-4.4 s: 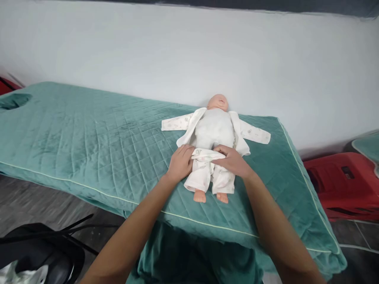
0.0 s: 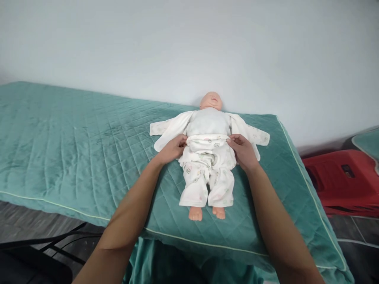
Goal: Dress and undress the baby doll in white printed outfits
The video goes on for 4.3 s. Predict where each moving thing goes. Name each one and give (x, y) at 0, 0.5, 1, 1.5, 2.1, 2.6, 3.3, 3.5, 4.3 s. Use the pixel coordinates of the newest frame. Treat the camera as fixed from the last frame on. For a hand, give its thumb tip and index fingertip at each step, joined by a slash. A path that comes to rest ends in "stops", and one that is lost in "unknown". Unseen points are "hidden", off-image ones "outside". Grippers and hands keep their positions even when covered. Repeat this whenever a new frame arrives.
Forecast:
left hand: (190, 149)/(190, 145) (187, 148)/(190, 148) (187, 149)/(190, 148) (188, 150)/(191, 149) (190, 147)/(195, 140) (191, 147)/(197, 144) (189, 148)/(197, 149) stops
right hand: (227, 140)/(229, 138) (228, 149)/(229, 140) (230, 144)/(231, 139) (224, 151)/(228, 143) (225, 144)/(225, 139) unknown

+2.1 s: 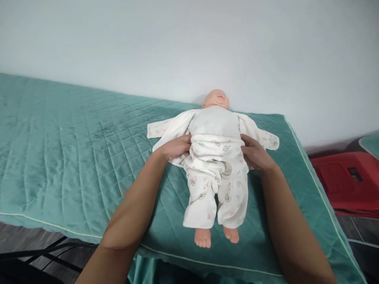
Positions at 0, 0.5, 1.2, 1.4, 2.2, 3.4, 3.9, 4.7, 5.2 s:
left hand: (193, 152)/(199, 145) (195, 152)/(201, 149) (193, 153)/(200, 154) (195, 153)/(201, 154) (200, 151)/(203, 151) (204, 146)/(207, 140) (202, 146)/(207, 140) (201, 142)/(203, 140) (198, 144)/(196, 137)

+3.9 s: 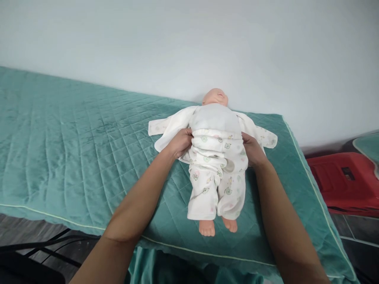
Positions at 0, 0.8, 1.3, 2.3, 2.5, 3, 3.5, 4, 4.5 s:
white printed baby pants: (218, 170) (214, 169) (213, 169) (212, 173) (212, 174) (212, 164) stops
left hand: (203, 142)/(207, 137) (201, 138)/(204, 137) (199, 140)/(197, 134) (206, 145)/(202, 139) (206, 145)/(200, 142) (209, 119)/(202, 118) (201, 124)/(197, 122) (201, 132)/(201, 131) (202, 129)/(197, 130)
right hand: (230, 143)/(228, 136) (228, 144)/(228, 139) (229, 141)/(232, 141) (225, 149)/(230, 144) (223, 151)/(229, 147) (226, 124)/(233, 130) (233, 122)/(235, 125) (232, 125)/(233, 125) (231, 124)/(231, 125)

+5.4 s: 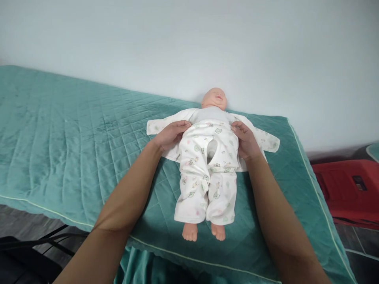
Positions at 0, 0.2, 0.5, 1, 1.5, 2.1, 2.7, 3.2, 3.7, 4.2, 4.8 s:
left hand: (193, 127)/(187, 132) (190, 131)/(183, 137) (189, 127)/(178, 134) (185, 137)/(188, 136) (187, 131)/(187, 132) (187, 139)/(191, 138) (190, 136)/(195, 132) (188, 130)/(193, 127) (200, 128)/(201, 127) (205, 121)/(200, 124) (206, 111)/(200, 115)
right hand: (231, 128)/(233, 127) (231, 129)/(232, 127) (233, 128)/(234, 125) (232, 139)/(234, 141) (236, 137)/(235, 137) (226, 139)/(225, 140) (226, 137)/(224, 136) (235, 136)/(230, 133) (219, 128)/(221, 126) (216, 123)/(223, 130) (221, 117)/(223, 114)

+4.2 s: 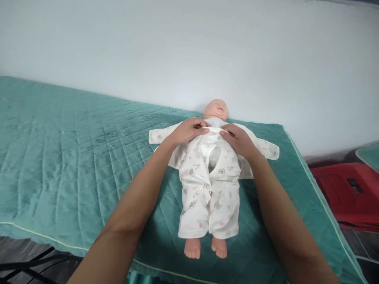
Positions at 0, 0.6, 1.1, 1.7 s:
white printed baby pants: (210, 180) (211, 175) (212, 175) (213, 171)
left hand: (210, 131)/(205, 133) (210, 121)/(204, 125) (207, 121)/(204, 126) (205, 120)/(205, 120)
right hand: (221, 133)/(228, 139) (225, 126)/(226, 123) (224, 127)/(228, 131) (225, 122)/(226, 123)

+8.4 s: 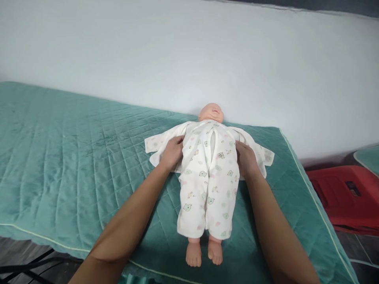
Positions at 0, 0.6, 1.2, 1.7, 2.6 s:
left hand: (188, 142)/(193, 141) (195, 129)/(197, 130) (197, 126)/(193, 131) (195, 126)/(199, 125) (178, 193)/(184, 182)

